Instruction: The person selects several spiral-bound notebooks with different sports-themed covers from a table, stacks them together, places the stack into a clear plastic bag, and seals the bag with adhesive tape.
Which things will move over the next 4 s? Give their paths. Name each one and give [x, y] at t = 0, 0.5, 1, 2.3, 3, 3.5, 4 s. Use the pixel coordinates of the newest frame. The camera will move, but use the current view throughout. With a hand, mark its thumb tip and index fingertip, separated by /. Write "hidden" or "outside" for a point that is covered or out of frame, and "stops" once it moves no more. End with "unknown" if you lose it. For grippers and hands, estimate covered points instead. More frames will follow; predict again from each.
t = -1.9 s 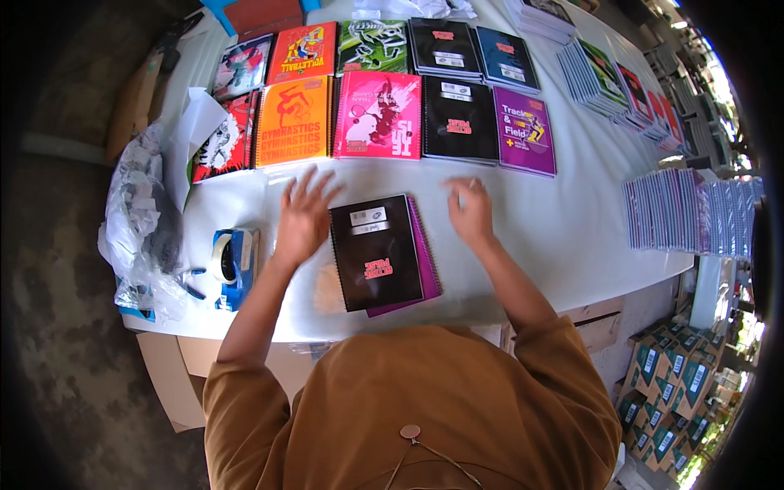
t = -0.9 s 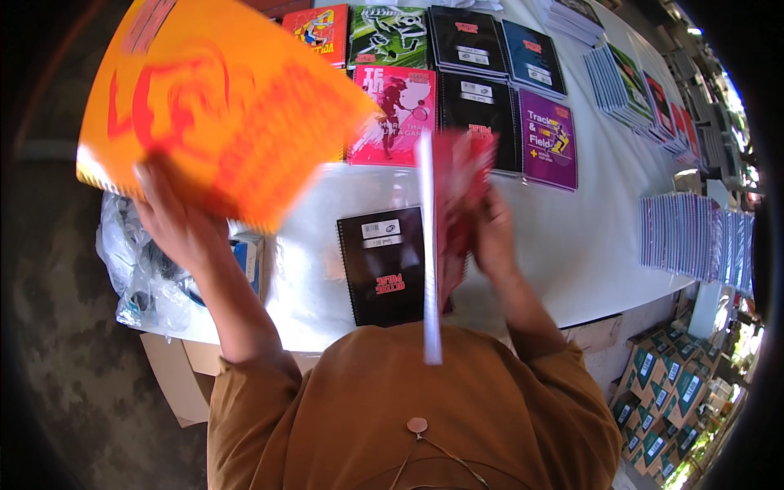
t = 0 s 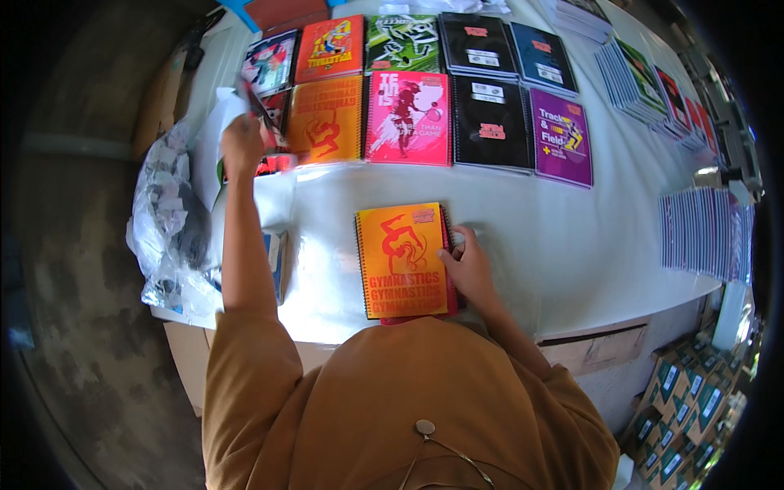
red baseball notebook: [265, 125] [410, 269] stops
navy and white sports notebook: [270, 61] [270, 61] [271, 57] [502, 318] [502, 318] [502, 318] [501, 263]
red-orange volleyball notebook: [330, 48] [330, 48] [330, 48] [270, 305] [398, 292] [401, 346] hidden
green soccer notebook: [402, 44] [402, 44] [413, 31] [578, 235] [510, 229] [432, 323] [394, 265]
black spiral notebook: [477, 44] [477, 44] [477, 44] hidden hidden [383, 255] hidden
left hand: [256, 117]/[254, 126] [319, 142]/[327, 119] [284, 50]/[280, 28] [226, 292]/[218, 277] [351, 283]/[366, 277] [417, 301]/[411, 267] [363, 286]/[339, 274]
right hand: [442, 252]/[455, 233] [451, 125]/[455, 108] [435, 39]/[456, 24] [604, 255]/[592, 232] [546, 261]/[538, 227] [437, 300]/[440, 285] [454, 293]/[479, 239]

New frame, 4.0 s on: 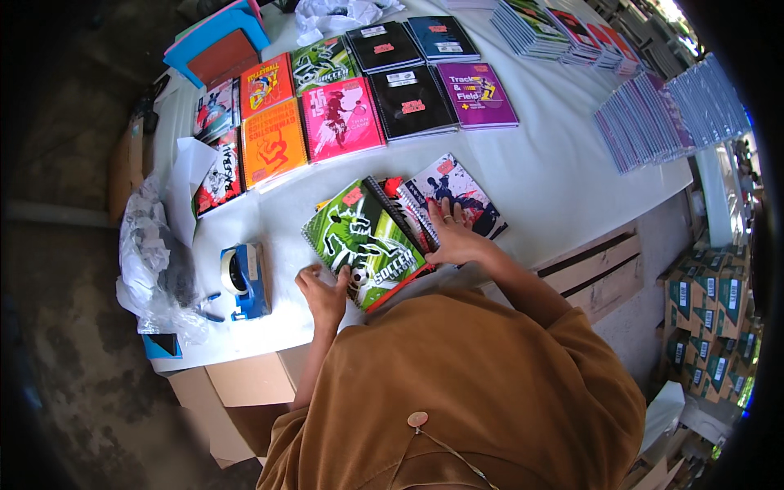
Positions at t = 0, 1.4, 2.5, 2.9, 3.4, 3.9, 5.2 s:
navy and white sports notebook: [453, 202] [387, 220] hidden hidden hidden hidden hidden
green soccer notebook: [364, 243] [329, 213] hidden hidden hidden hidden hidden
teal and black spiral notebook: [442, 37] [446, 38] [366, 230] [391, 264] hidden hidden [377, 231]
stack of assorted spiral notebooks: hidden hidden hidden [365, 244] [380, 258] [388, 256] [378, 232]
left hand: [342, 273]/[318, 268] [403, 246]/[378, 214] [357, 256]/[326, 235] [348, 287]/[305, 234] [351, 302]/[310, 253] [376, 281]/[372, 260] [303, 242]/[295, 237]
right hand: [427, 255]/[434, 200] [467, 50]/[479, 55] [381, 224]/[383, 214] [393, 275]/[397, 193] [412, 286]/[415, 205] [406, 274]/[412, 220] [466, 211]/[470, 205]

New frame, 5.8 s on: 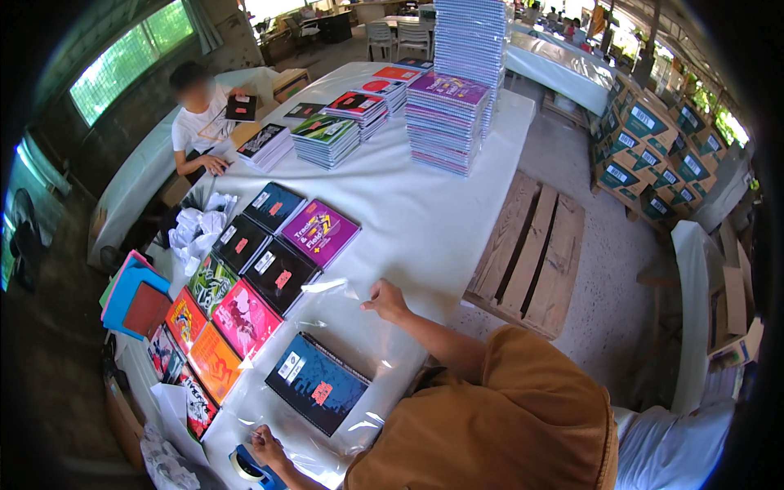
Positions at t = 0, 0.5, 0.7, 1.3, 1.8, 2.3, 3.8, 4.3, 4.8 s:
clear plastic wrap: [321, 374] [328, 378] [326, 379] [316, 390] [318, 389] [319, 389] [322, 385] [318, 392] [316, 392]
left hand: [262, 426]/[265, 430] [267, 431]/[275, 437] [269, 431]/[277, 434] [284, 418]/[287, 428] [310, 406]/[288, 373] [268, 342]/[263, 345] [342, 462]/[340, 461] outside/[277, 488] [287, 395]/[298, 404]
right hand: [360, 307]/[373, 293] [370, 299]/[368, 299] [373, 301]/[374, 291] [337, 350]/[348, 346] [322, 400]/[325, 394] [320, 400]/[327, 395] [336, 395]/[333, 399] [332, 397]/[293, 378] [327, 401]/[287, 369]

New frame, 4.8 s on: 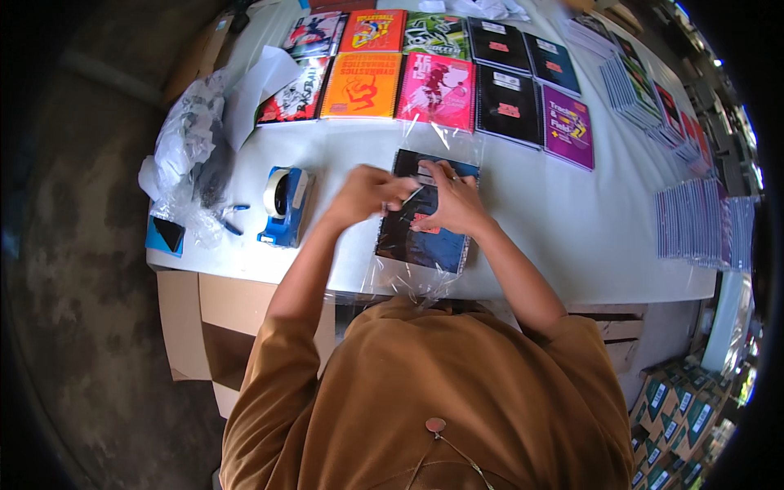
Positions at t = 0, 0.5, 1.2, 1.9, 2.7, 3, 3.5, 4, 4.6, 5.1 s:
stack of assorted spiral notebooks: [428, 212] [428, 208] [443, 168] [441, 163] [454, 154] [445, 155] [446, 163] [442, 173] [448, 168] [438, 171]
clear plastic wrap: [426, 212] [429, 211] [448, 166] [442, 158] [455, 157] [441, 158] [444, 172] [437, 182] [443, 178] [429, 183]
left hand: [406, 184]/[399, 200] [407, 187]/[388, 168] [417, 183]/[413, 165] [398, 182]/[361, 135] [454, 180]/[429, 123] [421, 109]/[433, 96] [431, 188]/[443, 186] [262, 221]/[270, 229] [290, 186]/[310, 188] [425, 215]/[418, 237]
right hand: [420, 227]/[427, 166] [449, 194]/[496, 179] [476, 152]/[494, 134] [421, 217]/[420, 180] [442, 175]/[452, 136] [434, 180]/[436, 152] [455, 181]/[459, 164] [452, 186]/[451, 191] [457, 185]/[455, 188] [422, 181]/[419, 133]

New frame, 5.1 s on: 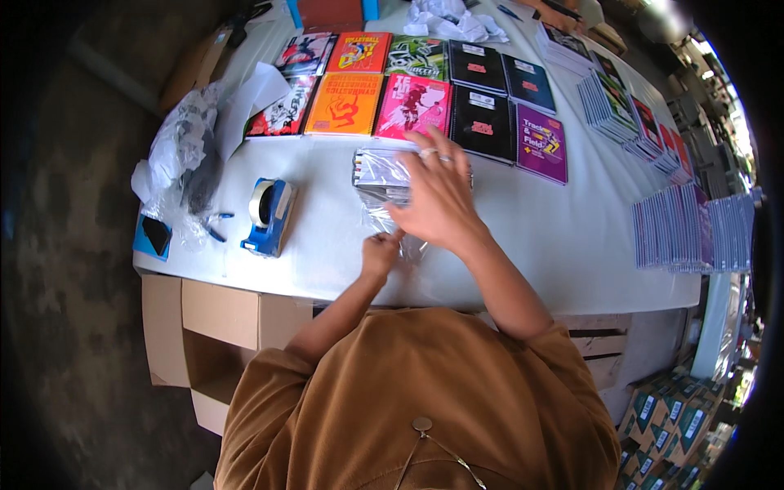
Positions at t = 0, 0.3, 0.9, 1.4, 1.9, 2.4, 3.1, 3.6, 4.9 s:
stack of assorted spiral notebooks: [410, 179] [389, 156] [402, 182] [399, 183] [395, 176] [394, 177] [392, 181] [404, 179] [430, 178]
clear plastic wrap: [404, 194] [379, 160] [402, 180] [399, 180] [397, 167] [395, 169] [392, 181] [404, 179] [430, 178]
left hand: [402, 226]/[396, 247] [376, 219]/[400, 211] [309, 96]/[316, 89] [361, 190]/[351, 167] [422, 206]/[402, 162] [371, 98]/[377, 93] [394, 210]/[403, 212] [257, 228]/[266, 238] [340, 213]/[332, 230]
right hand: [398, 190]/[395, 145] [426, 176]/[451, 118] [520, 88]/[506, 93] [382, 203]/[387, 163] [403, 203]/[410, 169] [393, 196]/[393, 167] [404, 199]/[403, 188] [405, 190]/[409, 196] [414, 180]/[420, 136]

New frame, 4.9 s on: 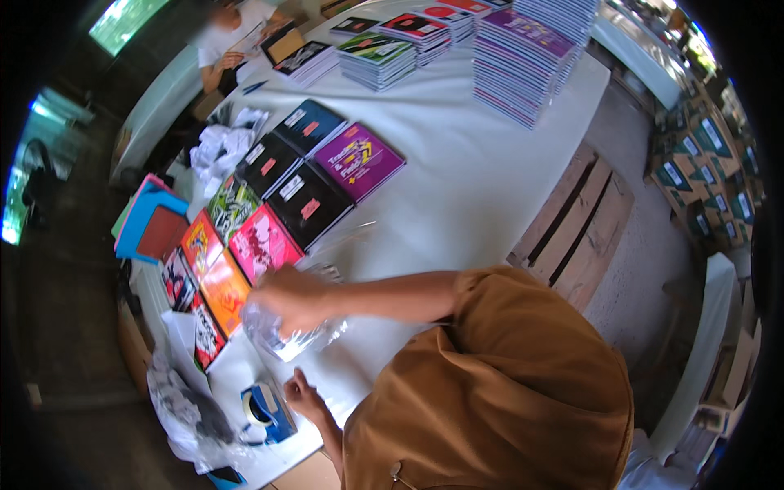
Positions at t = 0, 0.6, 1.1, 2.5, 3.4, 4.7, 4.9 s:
stack of assorted spiral notebooks: [294, 318] [545, 15] [547, 20] hidden hidden hidden hidden
clear plastic wrap: [294, 318] [545, 15] [547, 20] hidden hidden hidden hidden
purple Track & Field notebook: [360, 160] [360, 160] [360, 160] [366, 156] [333, 300] stops
pink tennis notebook: [263, 243] [263, 243] [263, 243] [266, 250] [325, 333] stops
orange gymnastics notebook: [225, 292] [225, 292] [225, 292] [225, 292] [225, 292] [232, 302] [323, 329]
black spiral notebook: [309, 203] [309, 203] [309, 203] [309, 203] [309, 203] [322, 173] [324, 176]
left hand: [295, 370]/[304, 383] [321, 371]/[320, 379] [324, 363]/[322, 368] [277, 254]/[241, 271] [287, 348]/[264, 349] [249, 303]/[237, 298] [358, 334]/[336, 324]
right hand: [287, 331]/[257, 306] [575, 41]/[582, 15] [558, 44]/[579, 37] [358, 190]/[371, 147] [350, 252]/[349, 245] [327, 181]/[326, 183] [327, 183]/[326, 185]

